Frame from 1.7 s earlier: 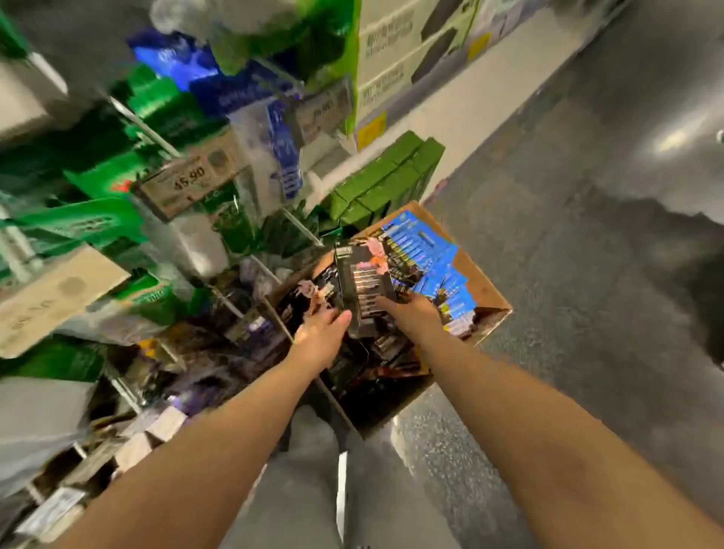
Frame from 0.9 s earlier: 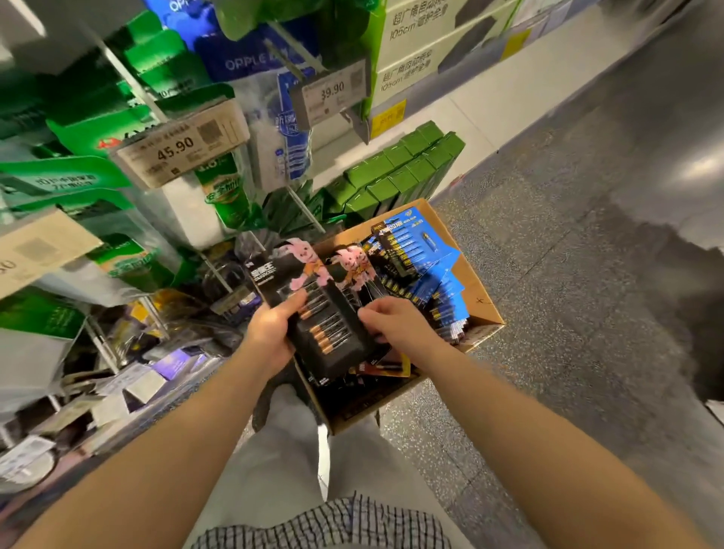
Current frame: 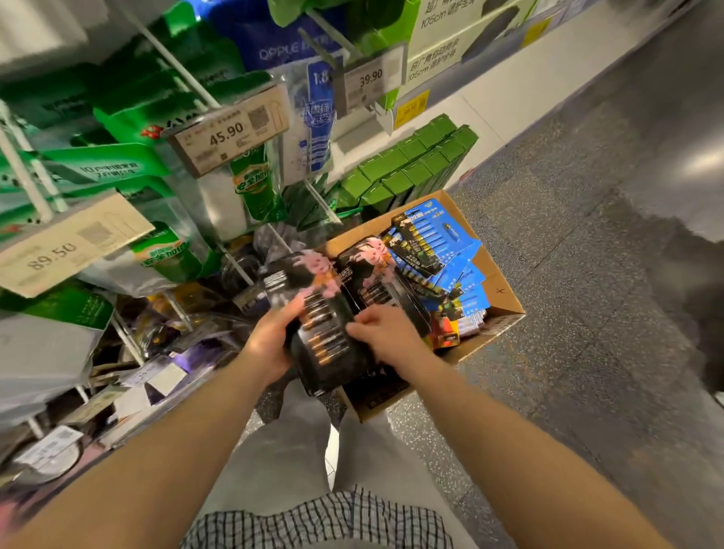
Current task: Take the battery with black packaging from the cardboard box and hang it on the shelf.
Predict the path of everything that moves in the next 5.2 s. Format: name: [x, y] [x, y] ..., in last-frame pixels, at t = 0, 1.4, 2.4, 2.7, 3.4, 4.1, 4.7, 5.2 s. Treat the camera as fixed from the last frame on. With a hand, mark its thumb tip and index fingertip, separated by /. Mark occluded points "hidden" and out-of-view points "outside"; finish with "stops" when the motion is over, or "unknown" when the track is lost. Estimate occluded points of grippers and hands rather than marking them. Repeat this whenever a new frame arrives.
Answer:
black Duracell battery pack: [317, 323] [257, 352] hidden hidden hidden hidden hidden hidden
black Duracell battery pack: hidden [324, 308] [275, 329] [272, 330] [253, 349] hidden hidden hidden
black Duracell battery pack: hidden [336, 301] [336, 301] [336, 301] [325, 321] hidden hidden hidden
left hand: [315, 293]/[318, 299] [251, 329]/[259, 331] [243, 299]/[285, 314] [274, 325]/[262, 315] [257, 342]/[245, 328] unknown
right hand: [345, 329]/[349, 330] [345, 322]/[356, 316] [281, 360]/[289, 316] [290, 352]/[283, 317] [373, 328]/[369, 334] unknown

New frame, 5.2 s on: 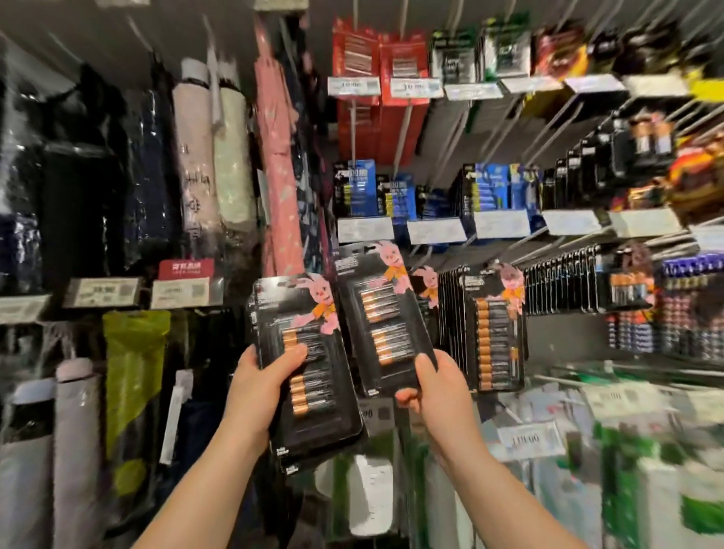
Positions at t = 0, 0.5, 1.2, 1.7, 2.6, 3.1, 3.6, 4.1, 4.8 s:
black Duracell battery pack: hidden hidden hidden hidden [307, 378] [310, 379] [332, 365] [373, 310] [365, 307]
black Duracell battery pack: [305, 364] [320, 370] [336, 361] [340, 364] [374, 310] [370, 311] [370, 311] hidden hidden
black Duracell battery pack: [385, 317] [379, 309] [374, 299] [374, 299] hidden hidden hidden hidden hidden
left hand: [305, 350]/[296, 337] [315, 352]/[302, 342] [329, 347]/[318, 334] [333, 349]/[327, 338] [303, 345]/[290, 342] [308, 347]/[296, 342] [322, 343]/[318, 333] [301, 338]/[293, 333] [310, 344]/[299, 335]
right hand: [420, 353]/[411, 349] [402, 344]/[400, 337] [395, 351]/[394, 358] [353, 383]/[364, 375] [395, 322]/[399, 315] [391, 336]/[401, 327] [355, 361]/[358, 365] [388, 311]/[392, 311] [363, 345]/[369, 346]

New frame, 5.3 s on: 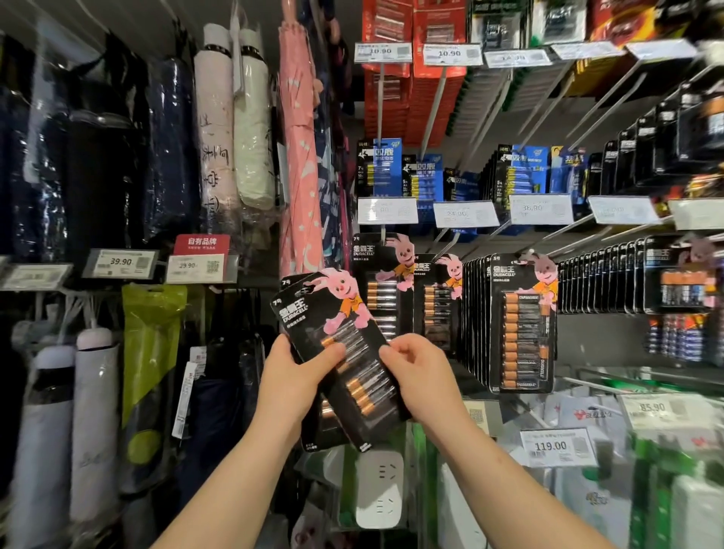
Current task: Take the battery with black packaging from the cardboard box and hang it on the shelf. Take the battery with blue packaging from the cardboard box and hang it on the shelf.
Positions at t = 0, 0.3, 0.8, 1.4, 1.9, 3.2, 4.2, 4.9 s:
black Duracell battery pack: [345, 357] [385, 304] [387, 299] [388, 285] hidden hidden hidden hidden
black Duracell battery pack: [320, 419] [315, 358] [298, 354] [340, 344] [390, 299] [386, 305] hidden hidden
left hand: [341, 346]/[325, 328] [320, 346]/[305, 330] [305, 340]/[293, 324] [347, 333]/[336, 313] [359, 327]/[354, 315] [397, 367]/[401, 354] outside outside
right hand: [381, 346]/[380, 357] [420, 305]/[417, 326] [414, 303]/[411, 315] [359, 369]/[353, 364] [405, 312]/[408, 305] [462, 349]/[470, 342] outside outside

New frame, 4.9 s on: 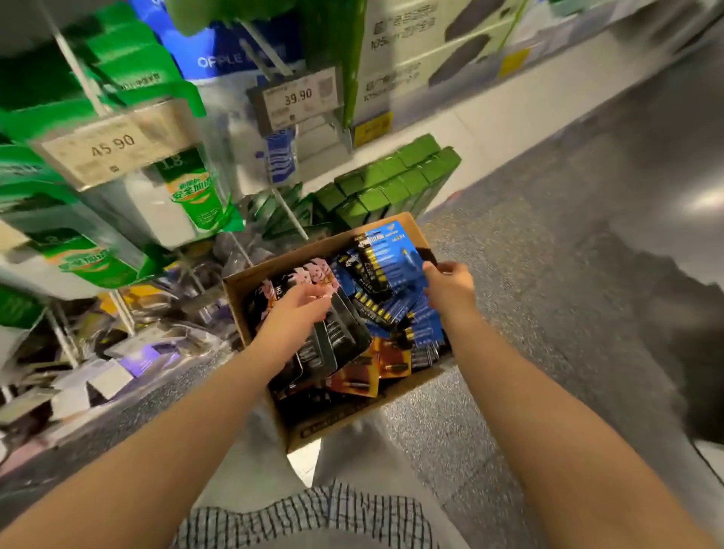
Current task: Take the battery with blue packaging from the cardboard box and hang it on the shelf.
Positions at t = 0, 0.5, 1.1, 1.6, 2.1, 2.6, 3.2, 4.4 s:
blue battery pack: [382, 258] [394, 260] [320, 320] [314, 325] hidden hidden hidden hidden
blue battery pack: hidden hidden [366, 271] [355, 272] [321, 316] [319, 317] hidden hidden
blue battery pack: hidden hidden hidden hidden [368, 270] [373, 257] [313, 334] hidden
blue battery pack: hidden hidden hidden hidden hidden hidden [380, 309] [346, 339]
left hand: [329, 297]/[328, 292] [373, 277]/[358, 276] [316, 314]/[308, 305] [308, 307]/[308, 302] [314, 310]/[309, 300] [316, 308]/[309, 296] [305, 332]/[299, 320] [329, 320]/[319, 308]
right hand: [421, 263]/[430, 271] [429, 277]/[431, 272] [373, 270]/[400, 275] [388, 278]/[397, 280] [375, 261]/[389, 261] [399, 265]/[404, 259] [370, 307]/[382, 317] [384, 324]/[395, 336]

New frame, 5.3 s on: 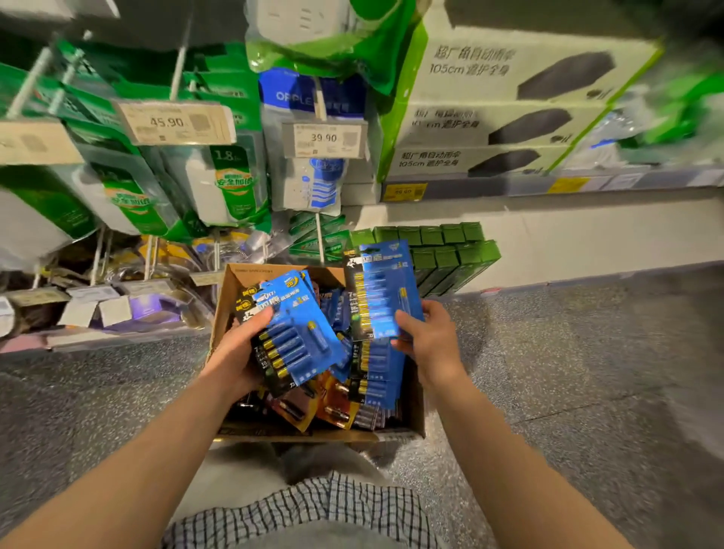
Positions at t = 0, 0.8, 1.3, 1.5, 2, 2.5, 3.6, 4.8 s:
right hand: [396, 311]/[402, 307] outside unknown

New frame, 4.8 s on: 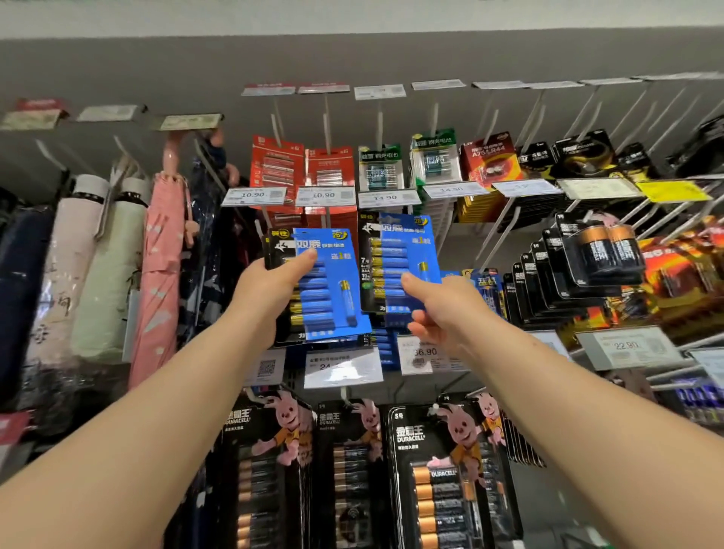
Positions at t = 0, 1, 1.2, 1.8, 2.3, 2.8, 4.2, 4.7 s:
blue battery pack: hidden hidden hidden hidden hidden hidden [318, 279] [297, 274]
blue battery pack: hidden hidden hidden hidden [325, 282] [316, 282] [395, 260] [398, 270]
blue battery pack: [315, 283] [298, 280] [307, 279] [344, 274] [395, 253] [401, 258] hidden hidden
blue battery pack: [399, 266] [401, 259] [400, 264] [406, 247] hidden hidden hidden hidden
left hand: [317, 246]/[308, 258] [301, 244]/[292, 252] [310, 242]/[300, 251] [343, 236]/[339, 248] [339, 259]/[334, 258] [318, 256]/[313, 254] [321, 259]/[314, 250] [301, 252]/[296, 246]
right hand: [399, 275]/[417, 284] [407, 261]/[420, 278] [407, 276]/[428, 288] [351, 287]/[384, 292] [409, 261]/[419, 277] [417, 264]/[428, 283] [411, 273]/[426, 285] [415, 281]/[430, 292]

